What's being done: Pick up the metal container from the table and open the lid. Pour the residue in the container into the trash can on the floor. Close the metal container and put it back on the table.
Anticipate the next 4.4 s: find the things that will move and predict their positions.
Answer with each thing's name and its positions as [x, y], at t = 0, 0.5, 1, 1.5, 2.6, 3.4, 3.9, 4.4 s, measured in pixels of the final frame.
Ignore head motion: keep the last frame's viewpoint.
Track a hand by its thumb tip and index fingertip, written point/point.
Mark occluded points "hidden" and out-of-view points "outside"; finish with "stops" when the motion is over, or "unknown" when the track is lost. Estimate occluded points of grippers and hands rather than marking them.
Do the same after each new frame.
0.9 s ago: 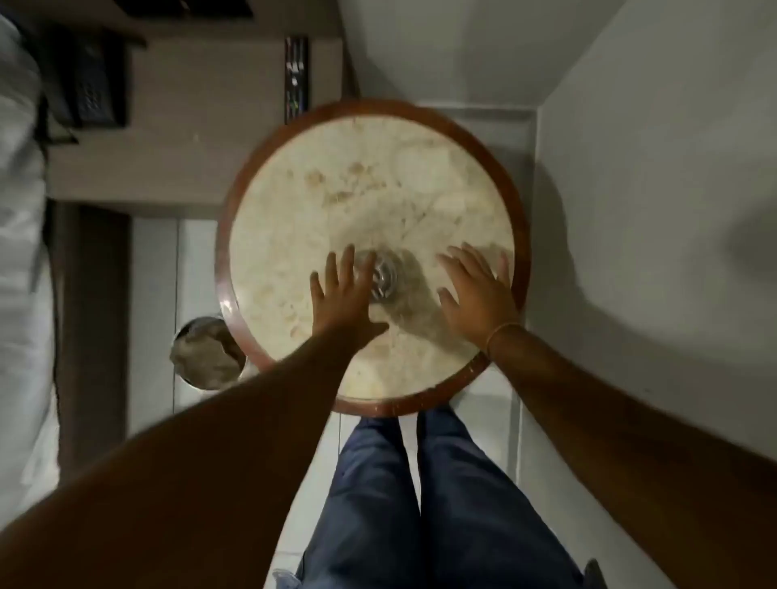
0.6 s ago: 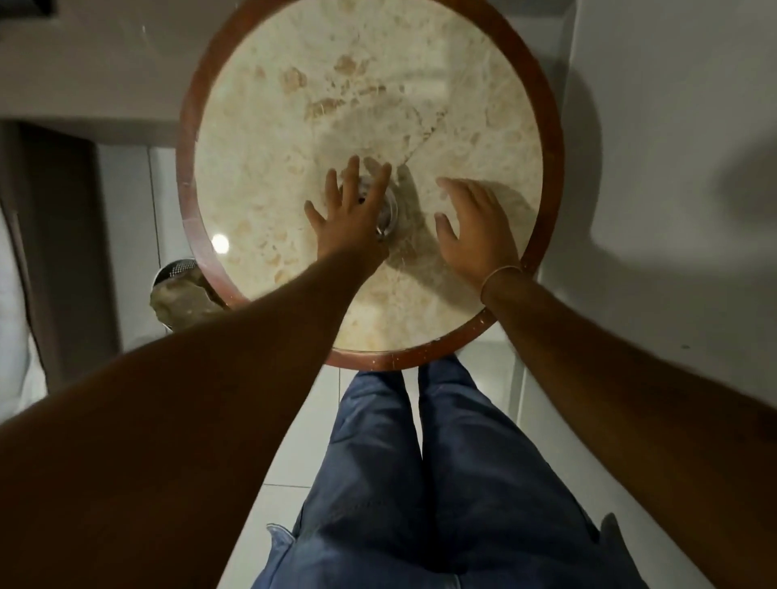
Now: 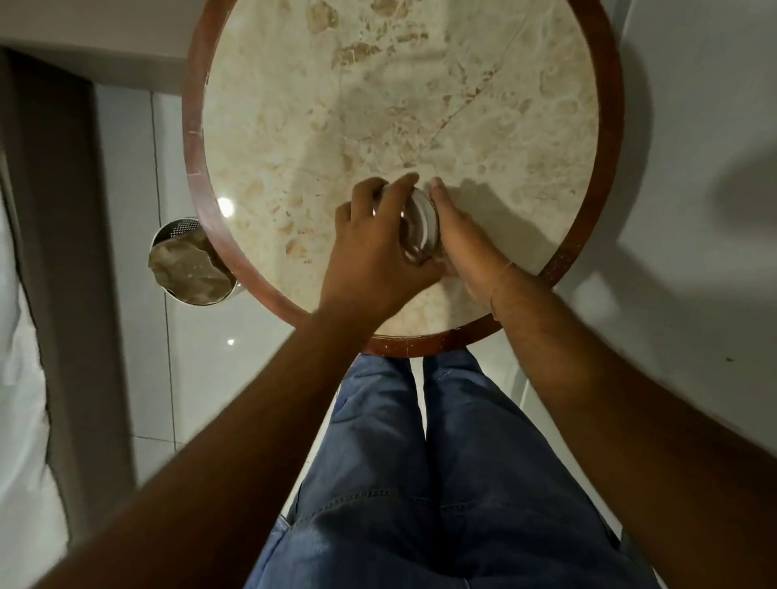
round steel container base: [413, 226] [333, 269] [139, 275] [110, 281] [145, 289] [244, 282] [389, 238] [404, 172]
ring-shaped steel lid: [404, 222] [259, 320] [166, 446] [163, 485] [139, 466] [162, 302] [373, 233] [401, 168]
left hand: [440, 267]/[407, 178] [317, 333]/[233, 262] [217, 435]/[154, 415] [196, 461]/[152, 462] [155, 453]/[139, 436] [215, 309]/[144, 244] [412, 273]/[379, 169] [422, 214]/[411, 133]
right hand: [429, 182]/[397, 221] [321, 215]/[299, 263] [70, 259]/[115, 251] [95, 319]/[90, 265] [131, 324]/[124, 278] [193, 255]/[222, 263] [406, 201]/[367, 224] [496, 240]/[475, 241]

